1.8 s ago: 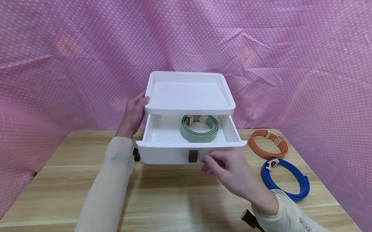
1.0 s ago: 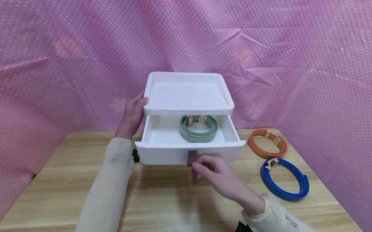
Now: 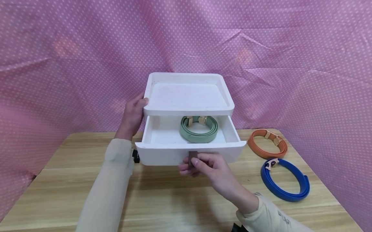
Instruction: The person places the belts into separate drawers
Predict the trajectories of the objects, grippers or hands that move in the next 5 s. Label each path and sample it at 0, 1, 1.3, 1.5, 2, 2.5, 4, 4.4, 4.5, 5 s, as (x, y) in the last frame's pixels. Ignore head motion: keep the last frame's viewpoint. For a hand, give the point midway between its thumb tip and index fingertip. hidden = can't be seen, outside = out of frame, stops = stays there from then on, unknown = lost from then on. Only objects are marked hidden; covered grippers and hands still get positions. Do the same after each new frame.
white plastic drawer with brown pull tab: (190, 147) (190, 145) (191, 144) (191, 144) (191, 143) (191, 142) (190, 140) stops
right hand: (185, 160) (185, 157) (185, 156) (186, 155) (185, 154) (185, 153) (185, 149) stops

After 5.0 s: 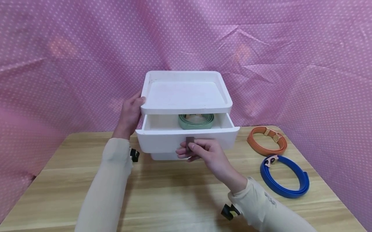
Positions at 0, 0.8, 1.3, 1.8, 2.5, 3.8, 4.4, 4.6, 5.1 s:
right hand: (182, 145) (182, 142) (182, 141) (182, 141) (182, 140) (181, 137) stops

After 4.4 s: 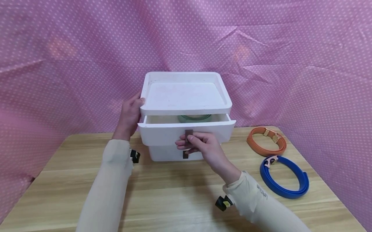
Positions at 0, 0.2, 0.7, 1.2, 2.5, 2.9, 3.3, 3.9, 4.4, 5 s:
right hand: (181, 137) (181, 137) (182, 137) (181, 136) (181, 134) (181, 133) (181, 132) (180, 131) stops

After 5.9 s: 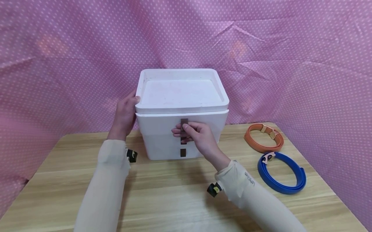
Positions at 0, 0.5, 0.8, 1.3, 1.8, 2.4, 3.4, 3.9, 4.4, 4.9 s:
right hand: (176, 126) (176, 125) (176, 124) (176, 124) (178, 127) (184, 144) (180, 146) (180, 148) stops

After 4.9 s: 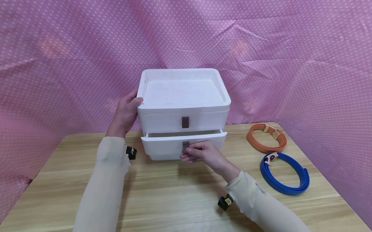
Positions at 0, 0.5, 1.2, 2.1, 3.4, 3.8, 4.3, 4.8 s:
right hand: (182, 151) (183, 153) (182, 155) (182, 157) (182, 159) (181, 160) stops

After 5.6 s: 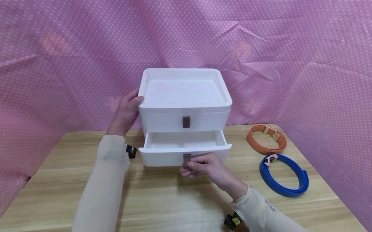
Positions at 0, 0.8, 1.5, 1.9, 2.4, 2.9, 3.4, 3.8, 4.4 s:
right hand: (183, 165) (183, 168) (183, 169) (182, 170) (183, 171) (183, 172) (183, 173) (183, 174) (182, 176)

